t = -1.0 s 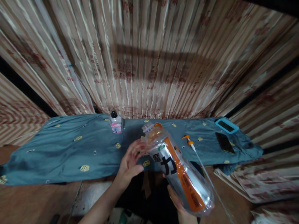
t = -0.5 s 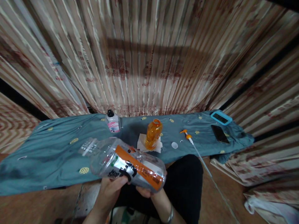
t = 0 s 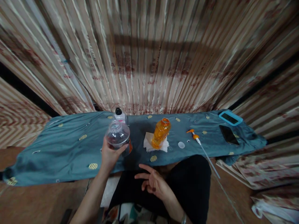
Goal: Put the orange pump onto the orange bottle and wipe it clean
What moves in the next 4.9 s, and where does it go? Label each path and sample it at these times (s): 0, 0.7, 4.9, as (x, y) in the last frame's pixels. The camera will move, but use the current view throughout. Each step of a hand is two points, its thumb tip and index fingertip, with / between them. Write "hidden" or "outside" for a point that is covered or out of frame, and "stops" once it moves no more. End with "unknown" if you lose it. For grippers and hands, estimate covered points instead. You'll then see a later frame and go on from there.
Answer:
orange pump with dip tube: (195, 136) (195, 136) outside
left hand: (129, 143)/(115, 135) (128, 143)/(104, 128) unknown
right hand: (153, 169)/(139, 166) (179, 147)/(187, 140) (291, 153)/(297, 165)

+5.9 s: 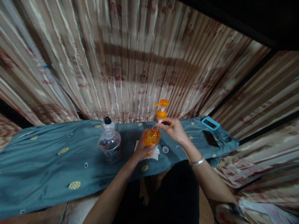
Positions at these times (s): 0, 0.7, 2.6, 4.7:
orange pump with dip tube: (162, 113) (155, 126) (157, 125) (158, 126)
right hand: (153, 124)/(157, 126) (151, 135)/(151, 125) (153, 135)/(153, 129) (154, 130)/(155, 129)

